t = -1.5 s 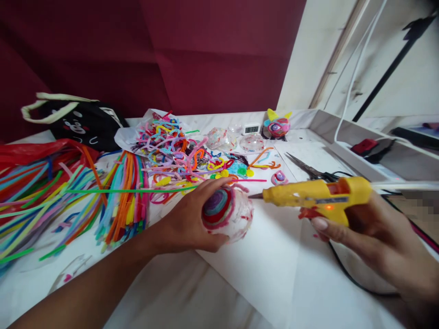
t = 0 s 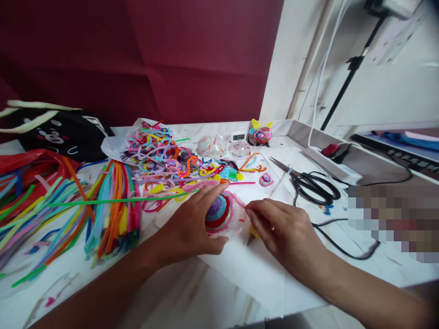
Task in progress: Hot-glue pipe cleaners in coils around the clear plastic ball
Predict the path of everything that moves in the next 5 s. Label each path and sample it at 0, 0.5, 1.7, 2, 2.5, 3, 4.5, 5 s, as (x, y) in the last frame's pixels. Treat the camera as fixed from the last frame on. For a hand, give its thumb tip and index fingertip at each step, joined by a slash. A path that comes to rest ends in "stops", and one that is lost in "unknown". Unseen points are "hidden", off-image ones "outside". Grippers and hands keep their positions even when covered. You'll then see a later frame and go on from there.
pink pipe cleaner: (237, 198) (235, 203) (236, 213) (236, 214) (237, 214) (227, 199) (219, 208) (222, 207)
left hand: (221, 236)/(228, 184) (225, 238)/(228, 189) (230, 238)/(232, 201) (229, 240)/(232, 201) (229, 239)/(232, 202) (228, 239)/(234, 203) (229, 232)/(237, 210) (227, 232)/(236, 207)
right hand: (251, 214)/(246, 215) (246, 222)/(242, 220) (243, 231)/(239, 225) (246, 232)/(240, 227) (245, 227)/(242, 230) (247, 227)/(243, 232) (241, 223)/(243, 224) (241, 224)/(237, 220)

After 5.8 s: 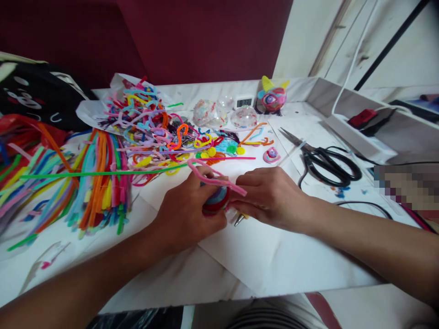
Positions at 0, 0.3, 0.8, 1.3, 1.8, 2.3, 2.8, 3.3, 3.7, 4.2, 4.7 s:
clear plastic ball with colorful coils: (218, 198) (217, 197) (218, 196) (217, 198) (217, 199) (218, 199) (217, 202) (213, 202) (214, 205) (215, 211) (213, 212)
pink pipe cleaner: (217, 182) (216, 178) (229, 166) (228, 167) (225, 172) (225, 173) (223, 173) (222, 172) (221, 171) (224, 175) (227, 185)
left hand: (220, 210)/(232, 184) (220, 209)/(229, 182) (221, 210)/(228, 182) (225, 210)/(228, 183) (223, 212)/(227, 182) (225, 211)/(227, 183) (221, 213)/(226, 182) (213, 214)/(227, 182) (209, 217)/(229, 182) (209, 223)/(233, 187) (208, 223)/(231, 185)
right hand: (233, 203)/(229, 202) (232, 203)/(232, 205) (233, 206)/(241, 210) (235, 203)/(235, 206) (238, 203)/(235, 206) (235, 204)/(231, 206) (237, 200)/(229, 201) (236, 199)/(229, 196) (237, 203)/(231, 197) (239, 204)/(239, 203) (243, 204)/(243, 208)

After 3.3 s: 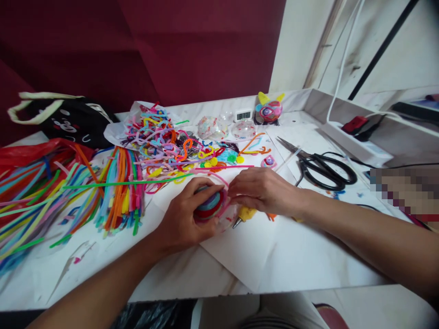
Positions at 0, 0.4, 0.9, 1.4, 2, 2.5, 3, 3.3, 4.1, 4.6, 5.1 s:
clear plastic ball with colorful coils: (213, 206) (213, 208) (214, 212) (212, 213) (212, 213) (215, 219) (220, 234) (222, 237) (223, 251) (221, 258) (220, 259)
pink pipe cleaner: (220, 179) (219, 178) (221, 181) (224, 190) (225, 188) (229, 189) (234, 192) (236, 212) (236, 227) stops
left hand: (213, 216)/(225, 188) (210, 218)/(226, 187) (209, 223)/(228, 191) (209, 224)/(227, 190) (209, 225)/(226, 192) (208, 235)/(229, 200) (207, 251)/(232, 214) (209, 256)/(230, 214) (213, 277)/(232, 230) (211, 295)/(227, 239) (213, 302)/(221, 242)
right hand: (233, 202)/(227, 200) (233, 206)/(229, 201) (234, 206)/(235, 206) (238, 207)/(239, 210) (238, 200)/(238, 203) (235, 207)/(238, 207) (237, 220)/(240, 212) (239, 219)/(245, 214) (239, 230)/(243, 223) (238, 233)/(239, 219) (243, 228)/(240, 220)

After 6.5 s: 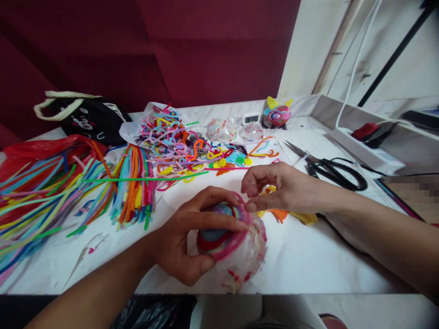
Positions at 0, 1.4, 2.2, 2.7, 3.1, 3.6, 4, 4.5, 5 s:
clear plastic ball with colorful coils: (232, 239) (227, 215) (227, 214) (227, 216) (230, 207) (254, 106) (261, 99) (261, 102) (262, 96)
pink pipe cleaner: (242, 207) (231, 177) (226, 175) (226, 177) (229, 161) (276, 28) (287, 25) (285, 26) (289, 11)
left hand: (222, 264)/(251, 231) (214, 232)/(237, 210) (216, 233)/(236, 208) (215, 236)/(238, 215) (215, 222)/(240, 205) (243, 139)/(265, 54) (248, 126)/(256, 66) (251, 134)/(256, 68) (256, 122)/(248, 60)
right hand: (243, 214)/(250, 200) (237, 202)/(245, 193) (237, 199)/(237, 189) (239, 204)/(242, 186) (246, 193)/(248, 167) (287, 82)/(297, 71) (294, 77)/(306, 70) (291, 81)/(305, 72) (299, 73)/(311, 64)

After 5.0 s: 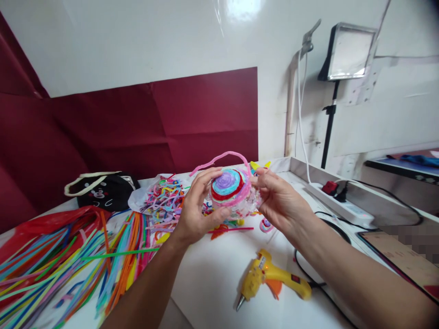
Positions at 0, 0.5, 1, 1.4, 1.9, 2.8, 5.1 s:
clear plastic ball with colorful coils: (233, 192) (225, 193) (222, 194) (220, 197) (221, 189) (206, 226) (215, 251)
yellow hot glue gun: (265, 273) (265, 273) (265, 273) (265, 273) (265, 273) (265, 273) (284, 254)
pink pipe cleaner: (239, 156) (232, 156) (231, 159) (229, 166) (233, 157) (211, 194) (231, 217)
left hand: (231, 210)/(223, 175) (234, 199)/(219, 174) (226, 202)/(215, 174) (223, 208)/(214, 173) (225, 199)/(214, 174) (209, 234)/(199, 207) (220, 264)/(217, 229)
right hand: (250, 182)/(260, 170) (241, 188)/(254, 175) (232, 197)/(244, 177) (232, 198)/(240, 177) (232, 195)/(242, 178) (257, 241)/(256, 229) (289, 270)/(287, 249)

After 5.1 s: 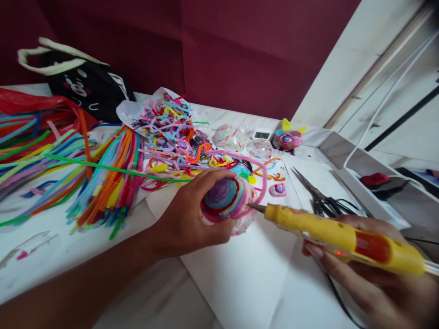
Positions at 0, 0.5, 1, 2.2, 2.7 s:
yellow hot glue gun: (336, 239) (334, 247) (332, 248) hidden (330, 252)
pink pipe cleaner: (263, 169) (265, 173) (270, 176) stops

